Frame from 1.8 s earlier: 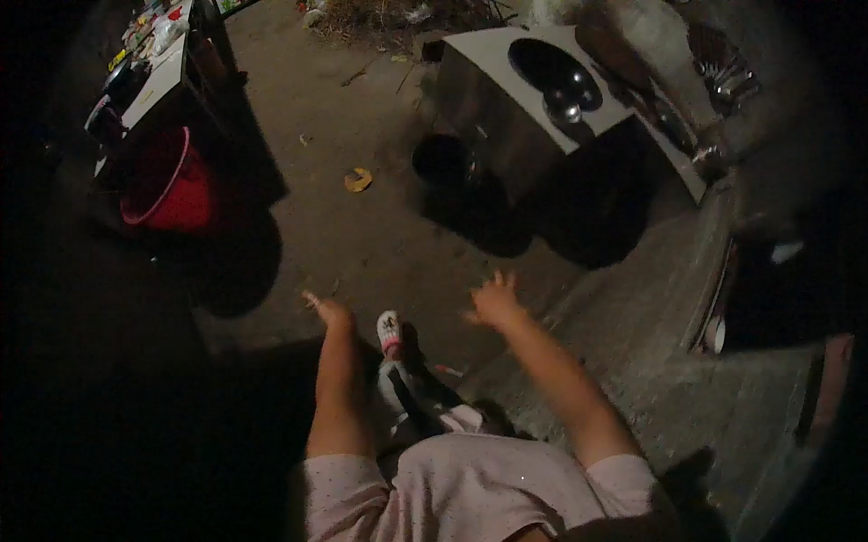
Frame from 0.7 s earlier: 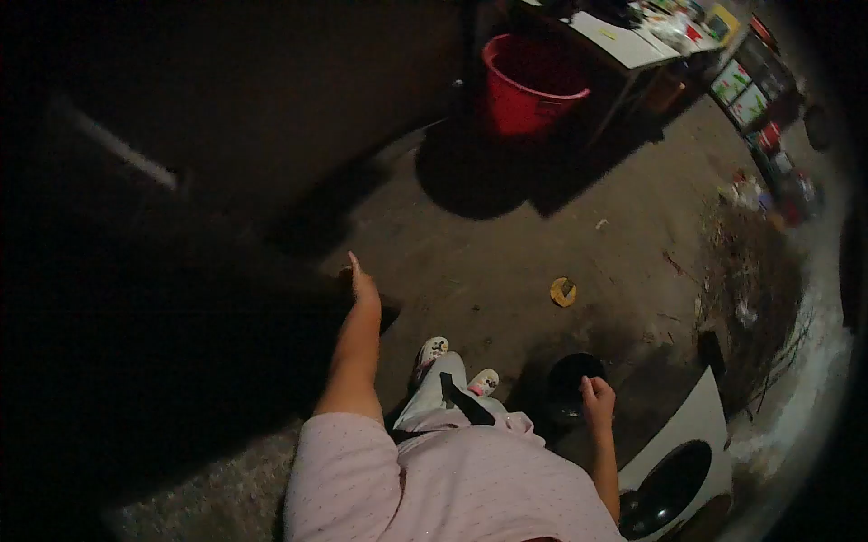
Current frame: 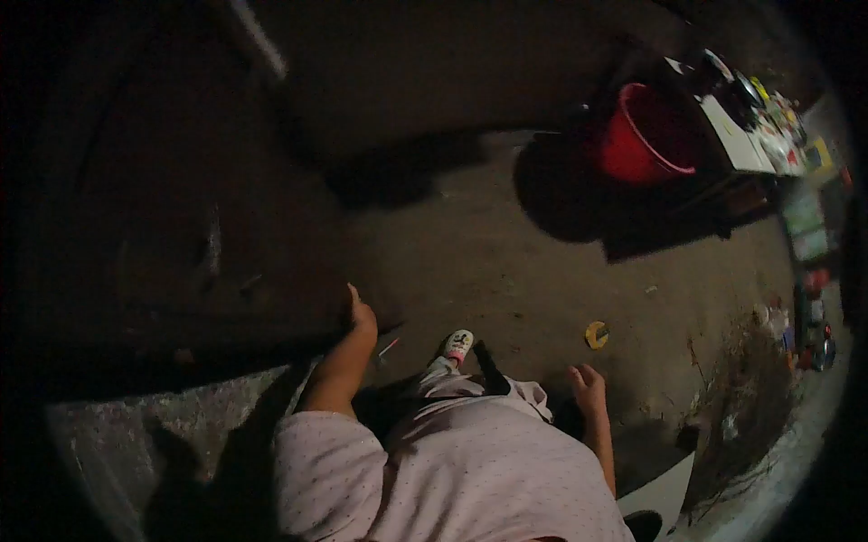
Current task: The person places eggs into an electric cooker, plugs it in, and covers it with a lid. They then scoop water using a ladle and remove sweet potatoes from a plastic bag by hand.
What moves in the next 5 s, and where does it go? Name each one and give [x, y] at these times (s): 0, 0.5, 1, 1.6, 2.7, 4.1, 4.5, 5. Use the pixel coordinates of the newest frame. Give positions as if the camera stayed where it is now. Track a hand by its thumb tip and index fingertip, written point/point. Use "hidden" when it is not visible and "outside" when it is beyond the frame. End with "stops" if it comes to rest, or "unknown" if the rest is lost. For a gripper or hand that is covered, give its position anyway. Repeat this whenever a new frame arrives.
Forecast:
dark wooden door: [197, 230] [175, 250] [168, 259] [203, 226] hidden hidden hidden hidden
left hand: [354, 326]/[358, 312] [310, 339]/[308, 327] [298, 351]/[292, 339] [336, 318]/[326, 311] [438, 301]/[432, 295] [763, 193]/[760, 196] [761, 207]/[758, 207] [792, 205]/[788, 201]
right hand: [574, 371]/[576, 376] [553, 365]/[557, 365] [548, 366]/[552, 364] [547, 376]/[551, 371] [566, 363]/[569, 354] [792, 280]/[788, 278] [773, 289]/[770, 290] [795, 238]/[794, 245]

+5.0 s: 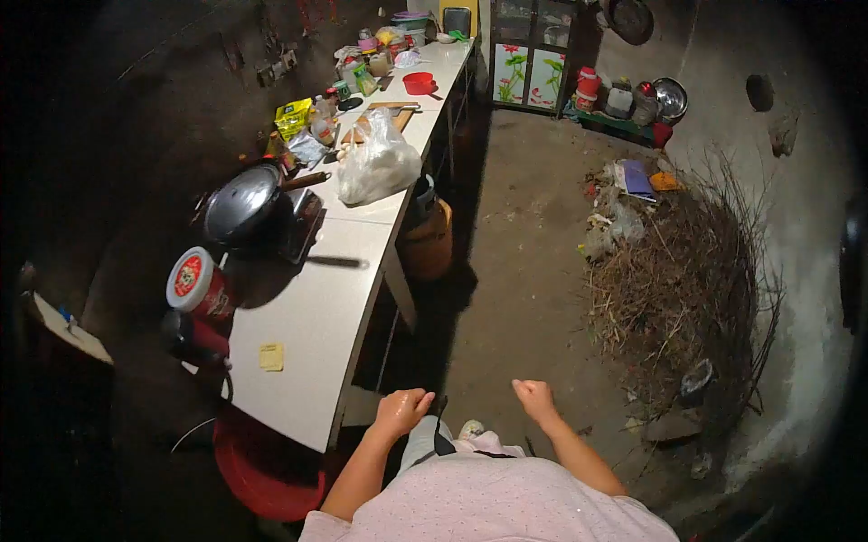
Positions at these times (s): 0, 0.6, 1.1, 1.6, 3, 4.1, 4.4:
pale green egg: hidden hidden hidden [363, 116] [346, 124] [347, 140] [349, 145]
left hand: [433, 396]/[419, 406] [469, 192]/[460, 197] [479, 133]/[473, 138] [415, 113]/[407, 114] [346, 152]/[340, 157] [343, 152]/[337, 165] [345, 153]/[341, 164]
right hand: [516, 383]/[528, 397] [552, 240]/[553, 236] [570, 201]/[575, 207] [490, 123]/[496, 126] [353, 131]/[350, 132] [355, 146]/[346, 146] [357, 150]/[346, 151]

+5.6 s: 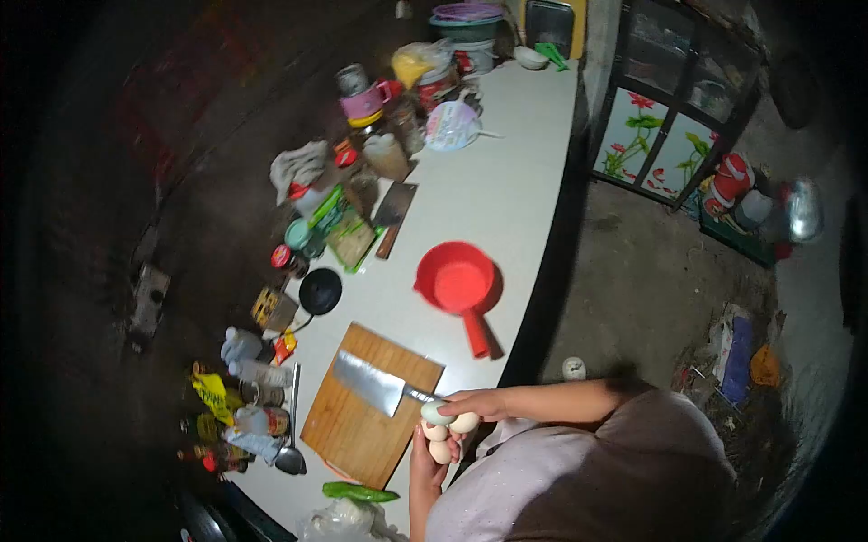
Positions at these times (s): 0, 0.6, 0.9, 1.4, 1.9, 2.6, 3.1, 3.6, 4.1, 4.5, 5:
pale green egg: [435, 412] [667, 187] [626, 129] [559, 83] [503, 99] [487, 113] stops
beige egg: [435, 431] [658, 206] [618, 154] [547, 105] [513, 107] [487, 121] [484, 126] [484, 133] [484, 123] stops
beige egg: [441, 451] [655, 220] [618, 167] [552, 116] hidden hidden hidden [493, 137] [494, 121] stops
beige egg: [464, 421] [671, 216] [635, 152] [572, 98] hidden hidden hidden [492, 118] stops
left hand: [410, 423]/[444, 422] [650, 190]/[663, 214] [609, 144]/[625, 161] [539, 102]/[550, 108] [512, 104]/[516, 113] [488, 118]/[488, 128] [494, 124]/[490, 132] [495, 130]/[487, 142] [497, 118]/[481, 127] [510, 117]/[492, 116] [510, 114]/[491, 113]
right hand: [438, 410]/[432, 426] [671, 191]/[661, 204] [630, 130]/[624, 140] [560, 82]/[556, 91] [508, 100]/[501, 100] [494, 113]/[485, 109] [496, 110]/[486, 105] [495, 110]/[481, 101] [495, 102]/[486, 94] [467, 73]/[467, 76] [452, 69]/[452, 74]

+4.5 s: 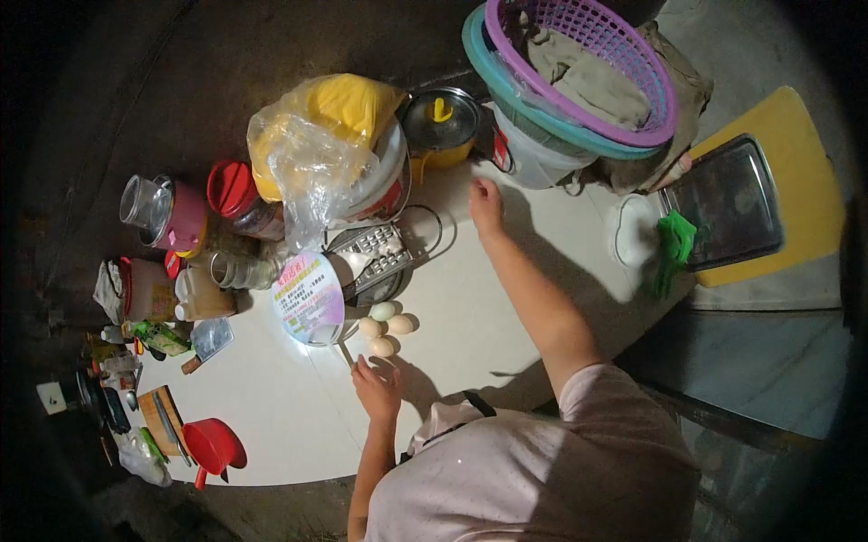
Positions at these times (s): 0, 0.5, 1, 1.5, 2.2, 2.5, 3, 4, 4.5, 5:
yellow electric cooker: [441, 133] [441, 133] [441, 133] [441, 133] [441, 133] [441, 133] [441, 133] [437, 141] [445, 153] [448, 166]
black power plug with cord: hidden hidden hidden hidden hidden hidden [463, 248] [426, 202] [444, 223] [467, 235]
left hand: [395, 373]/[359, 357] [396, 373]/[360, 356] [396, 394]/[362, 378] [401, 402]/[368, 387] [395, 407]/[366, 393] [395, 410]/[366, 398] [400, 423]/[373, 412] [399, 425]/[376, 415] [403, 430]/[382, 420] [406, 335]/[407, 319]
right hand: [470, 182]/[474, 182] [445, 154]/[442, 161] [419, 167]/[425, 160] [439, 152]/[449, 151] [423, 144]/[418, 139] [437, 137]/[431, 136] [454, 204]/[468, 209] [432, 174]/[425, 179] [455, 199]/[457, 200] [470, 209]/[471, 211]

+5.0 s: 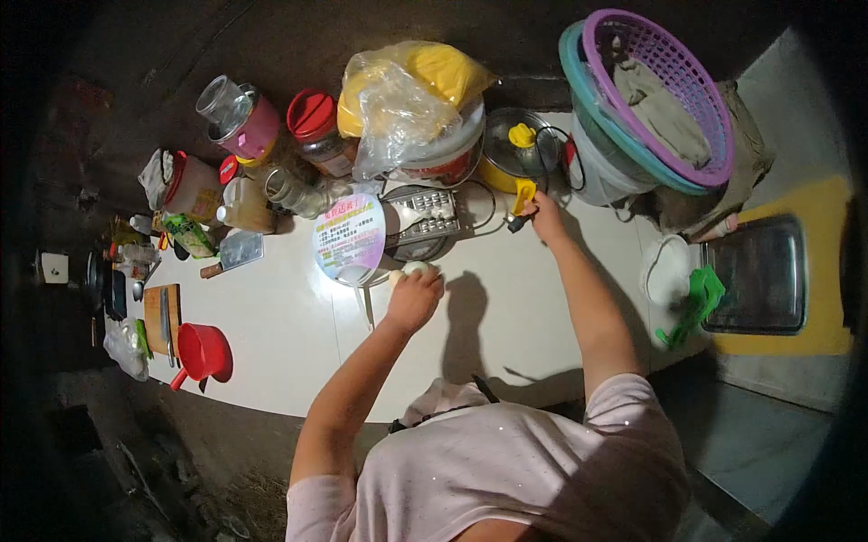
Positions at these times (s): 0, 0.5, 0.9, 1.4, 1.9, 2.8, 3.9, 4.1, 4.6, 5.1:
yellow electric cooker: [517, 156] [518, 155] [519, 157] [520, 180] [517, 200] stops
black power plug with cord: [517, 224] [522, 228] [522, 234] [513, 265] [509, 296] [520, 276] [517, 16] outside outside outside
left hand: [433, 294]/[439, 280] [439, 271]/[436, 267] [427, 268]/[422, 265] [425, 267]/[421, 260] [442, 269]/[433, 263] [518, 289]/[513, 282] [444, 319]/[449, 318] [403, 335]/[409, 337] [411, 328]/[415, 328] [422, 331]/[425, 334]
right hand: [526, 201]/[526, 203] [528, 202]/[527, 200] [525, 208]/[525, 206] [523, 234]/[529, 235] [525, 260]/[533, 258] [527, 282]/[537, 257] [526, 11]/[509, 27] outside outside outside

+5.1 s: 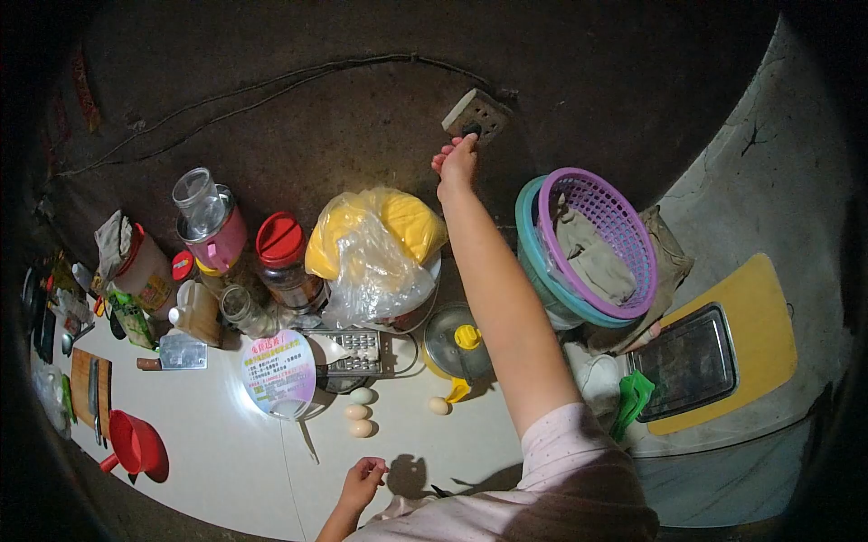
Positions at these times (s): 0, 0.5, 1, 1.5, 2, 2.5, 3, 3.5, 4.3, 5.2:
glass lid with yellow knob: [465, 339] [465, 339] [465, 339] [463, 338] [521, 411] [502, 438] stops
metal ladle: hidden hidden hidden hidden [467, 362] [467, 362] [467, 357] [482, 346] [468, 331] [522, 358]
left hand: [382, 464]/[384, 466] [379, 467]/[381, 467] [368, 479]/[370, 480] [361, 513]/[363, 510] [393, 531]/[376, 515] [427, 527]/[411, 513] [418, 506]/[400, 494] [417, 502]/[401, 490] [417, 498]/[401, 488] [416, 493]/[404, 483]
right hand: [473, 133]/[451, 140] [476, 134]/[474, 157] [452, 128]/[448, 136] [466, 337]/[477, 333] [516, 401]/[525, 391] [503, 440]/[513, 435] [472, 380]/[485, 377] [501, 355]/[501, 346] [479, 327]/[478, 322] [572, 361]/[561, 358]

